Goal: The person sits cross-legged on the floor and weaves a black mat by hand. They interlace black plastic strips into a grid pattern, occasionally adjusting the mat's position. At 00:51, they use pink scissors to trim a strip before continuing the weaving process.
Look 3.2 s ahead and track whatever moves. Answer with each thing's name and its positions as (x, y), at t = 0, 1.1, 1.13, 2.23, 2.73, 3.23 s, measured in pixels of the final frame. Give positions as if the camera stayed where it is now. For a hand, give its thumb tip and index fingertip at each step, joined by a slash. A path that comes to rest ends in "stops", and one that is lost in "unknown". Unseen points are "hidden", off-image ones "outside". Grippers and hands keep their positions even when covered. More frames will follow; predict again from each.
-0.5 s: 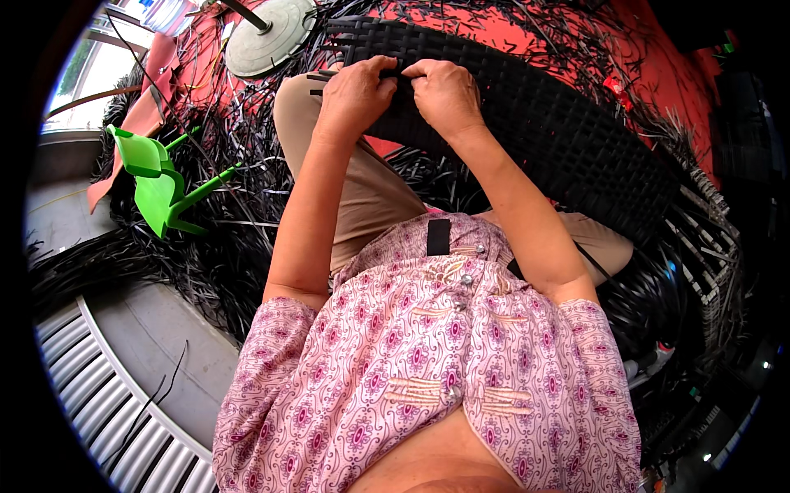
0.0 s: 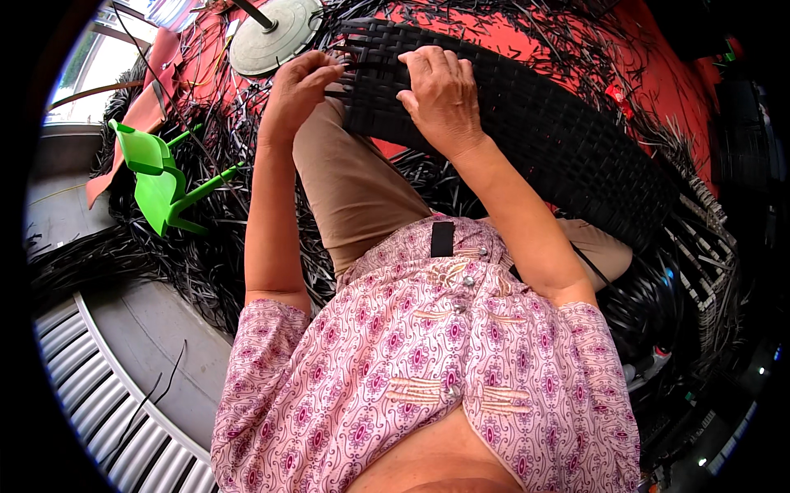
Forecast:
black woven mat: (518, 123) (517, 125) (518, 125) (514, 117) (505, 114) (517, 119)
black plastic strip: hidden hidden hidden (333, 61) (311, 52) hidden
left hand: (344, 66)/(343, 73) (372, 66)/(366, 62) (372, 66)/(366, 61) (312, 60)/(313, 65) (245, 53)/(244, 33) (361, 73)/(358, 61)
right hand: (401, 88)/(406, 62) (395, 74)/(391, 65) (394, 74)/(390, 65) (424, 75)/(427, 55) (402, 150)/(401, 121) (403, 135)/(393, 112)

